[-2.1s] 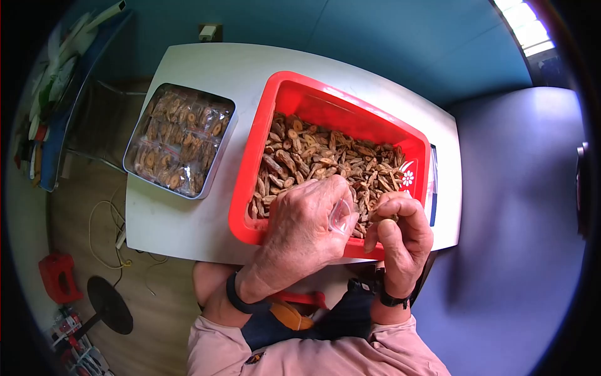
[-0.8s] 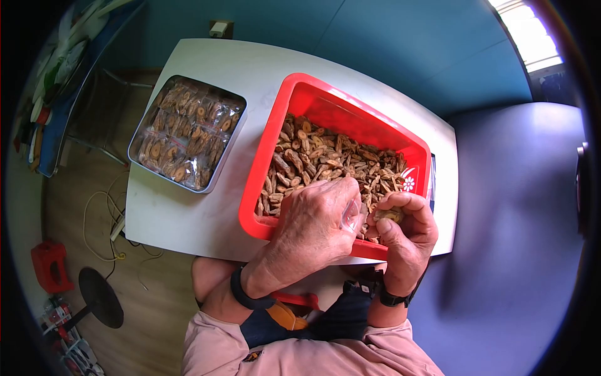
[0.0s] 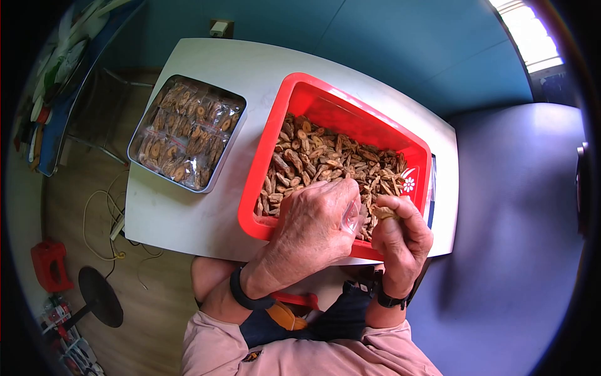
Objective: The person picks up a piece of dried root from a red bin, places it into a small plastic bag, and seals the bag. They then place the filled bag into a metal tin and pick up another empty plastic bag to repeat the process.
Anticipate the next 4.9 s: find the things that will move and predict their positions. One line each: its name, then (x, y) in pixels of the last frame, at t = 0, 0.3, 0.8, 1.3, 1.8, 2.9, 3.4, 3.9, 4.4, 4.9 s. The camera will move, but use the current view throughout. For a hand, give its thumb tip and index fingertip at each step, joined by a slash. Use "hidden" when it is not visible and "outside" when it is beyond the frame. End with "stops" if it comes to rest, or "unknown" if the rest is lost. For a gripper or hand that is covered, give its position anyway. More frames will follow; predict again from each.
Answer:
small clear zip bag: (353, 218) (353, 218) (352, 223) (354, 224) (303, 196) (281, 179) (281, 178) (295, 184) (365, 243) (382, 258)
flat brown dried root slice: (384, 212) (376, 221) (370, 225) (356, 227) hidden (278, 182) (278, 182) hidden hidden hidden
right hand: (379, 223)/(384, 203) (385, 224)/(393, 211) (372, 234)/(383, 217) (352, 234)/(367, 210) (398, 251)/(403, 241) (328, 203)/(322, 190) (323, 206)/(308, 189) (369, 206)/(379, 209) (416, 239)/(404, 244) (410, 244)/(416, 251)

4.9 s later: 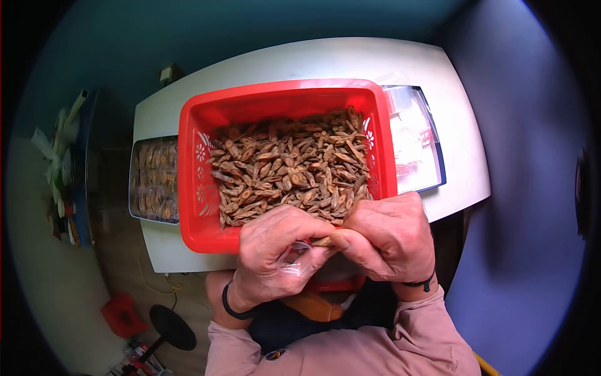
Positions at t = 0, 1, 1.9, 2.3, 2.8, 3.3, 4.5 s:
small clear zip bag: (296, 258) (312, 235) (323, 238) (322, 243) (318, 243) (316, 240) (322, 226)
slender tan dried root piece: (325, 242) hidden (353, 219) (350, 226) (346, 233) (345, 230) hidden
left hand: (335, 246)/(330, 232) (359, 223)/(352, 205) (344, 224)/(344, 213) (344, 235)/(344, 228) (339, 238)/(339, 228) (341, 239)/(339, 228) (340, 225)/(328, 212)
right hand: (333, 234)/(356, 239) (379, 220)/(392, 207) (360, 225)/(357, 201) (372, 238)/(350, 215) (372, 238)/(353, 222) (372, 234)/(360, 223) (350, 235)/(328, 220)

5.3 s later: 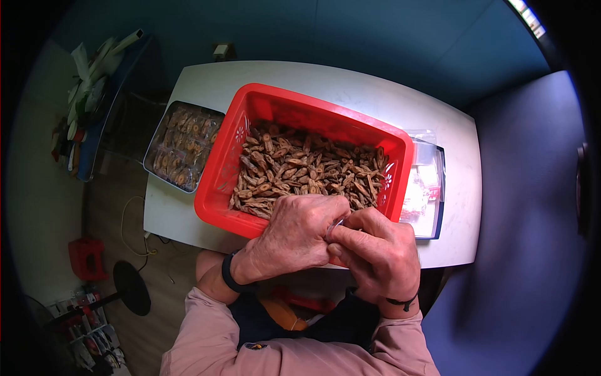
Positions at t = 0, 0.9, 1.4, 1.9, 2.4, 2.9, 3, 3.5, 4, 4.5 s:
small clear zip bag: (335, 228) (355, 204) (351, 204) (344, 207) (347, 207) (344, 208) (344, 208) (348, 203) (337, 203) (226, 140)
flat brown dried root slice: hidden (345, 202) (340, 201) (335, 208) (342, 206) (337, 207) (337, 208) (340, 203) (325, 200) (215, 140)
slender tan dried root piece: hidden (356, 212) (351, 213) hidden hidden hidden hidden (342, 217) (328, 215) (221, 157)
left hand: (352, 246)/(337, 223) (342, 213)/(357, 203) (340, 204)/(353, 203) (346, 211)/(352, 205) (338, 196)/(350, 207) (331, 198)/(335, 196) (333, 196)/(335, 198) (331, 191)/(338, 187) (317, 196)/(326, 187) (196, 141)/(211, 128)
right hand: (336, 249)/(337, 231) (372, 219)/(381, 203) (365, 215)/(372, 206) (356, 223)/(363, 215) (358, 220)/(365, 214) (351, 226)/(358, 214) (351, 226)/(358, 217) (357, 226)/(368, 226) (348, 238)/(351, 222) (353, 256)/(348, 243)

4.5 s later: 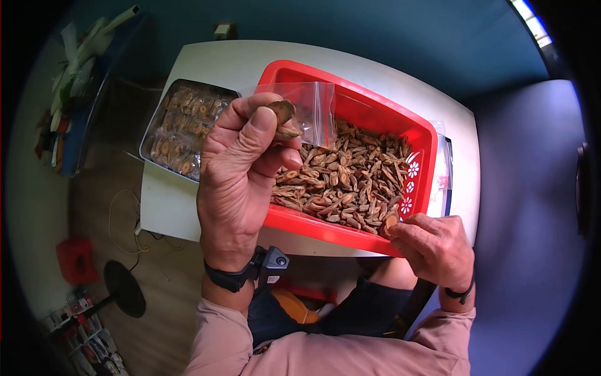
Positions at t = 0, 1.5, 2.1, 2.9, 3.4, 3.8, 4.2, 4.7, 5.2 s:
small clear zip bag: (296, 113) (226, 116) (223, 113) (377, 172) (405, 200) (405, 195) (406, 196) (407, 192) (408, 189)
flat brown dried root slice: (280, 112) (204, 120) (205, 114) (358, 161) (393, 188) (391, 184) (392, 187) (394, 184) (396, 180)
slender tan dried root piece: (286, 133) (213, 144) (213, 134) (363, 181) (394, 207) (393, 202) (393, 203) (396, 200) (398, 198)
elongated tan dried root piece: hidden hidden hidden (417, 202) (427, 216) (426, 212) (425, 208) (421, 203) (416, 197)
left hand: (255, 110)/(273, 97) (187, 128)/(192, 109) (187, 119)/(204, 106) (348, 157)/(353, 147) (388, 185)/(390, 176) stops
right hand: (399, 242)/(398, 230) (348, 206)/(347, 196) (352, 202)/(354, 195) (428, 219)/(428, 217) (438, 232)/(438, 232) (437, 228)/(437, 229) (433, 223)/(432, 226) (430, 218)/(429, 221) (426, 214)/(426, 219)

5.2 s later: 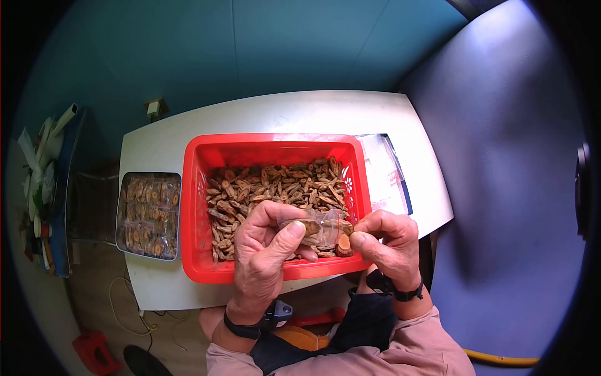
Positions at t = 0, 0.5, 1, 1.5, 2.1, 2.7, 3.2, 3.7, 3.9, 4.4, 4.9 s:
small clear zip bag: (319, 229) (316, 237) (315, 247) (353, 316) (369, 372) (381, 359) (376, 359) (372, 367) stops
elongated tan dried root piece: (340, 226) (336, 235) (336, 243) (360, 302) (369, 359) (386, 349) (383, 352) (372, 356) (368, 356) (361, 362) (368, 367)
left hand: (299, 222)/(300, 215) (303, 233)/(304, 220) (315, 243)/(317, 232) (371, 321)/(366, 307) (374, 374)/(367, 361) (375, 354)/(377, 352) (376, 355)/(372, 350) (381, 365)/(372, 350) (381, 367)/(371, 350) (386, 373)/(376, 350) (387, 373)/(379, 347)
right hand: (353, 237)/(357, 240) (346, 245)/(350, 245) (341, 255)/(346, 254) (372, 313)/(373, 313) (381, 363)/(381, 362) (390, 354)/(389, 353) (386, 356)/(387, 356) (377, 358)/(378, 356) (373, 364)/(374, 362) (369, 369)/(371, 365) (374, 367)/(376, 361)

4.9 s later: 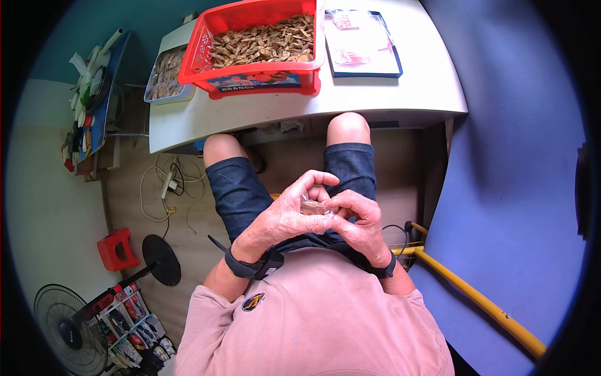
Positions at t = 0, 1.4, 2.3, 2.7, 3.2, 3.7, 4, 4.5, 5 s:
small clear zip bag: (315, 207) (314, 197) (278, 208) (168, 129) (163, 69) (173, 76) (171, 78) (169, 74) (169, 69)
left hand: (336, 222)/(336, 183) (306, 192)/(309, 195) (284, 221)/(281, 215) (172, 134)/(174, 132) (164, 72)/(160, 73) (172, 76)/(170, 78) (168, 77)/(170, 80) (166, 76)/(165, 72) (163, 73)/(164, 68)
right hand: (325, 216)/(330, 206) (328, 197)/(329, 197) (291, 205)/(290, 200) (345, 139)/(346, 136) (376, 117)/(375, 118) (380, 117)/(378, 118) (380, 116)/(379, 118) (380, 115)/(378, 117) (376, 112)/(375, 114)

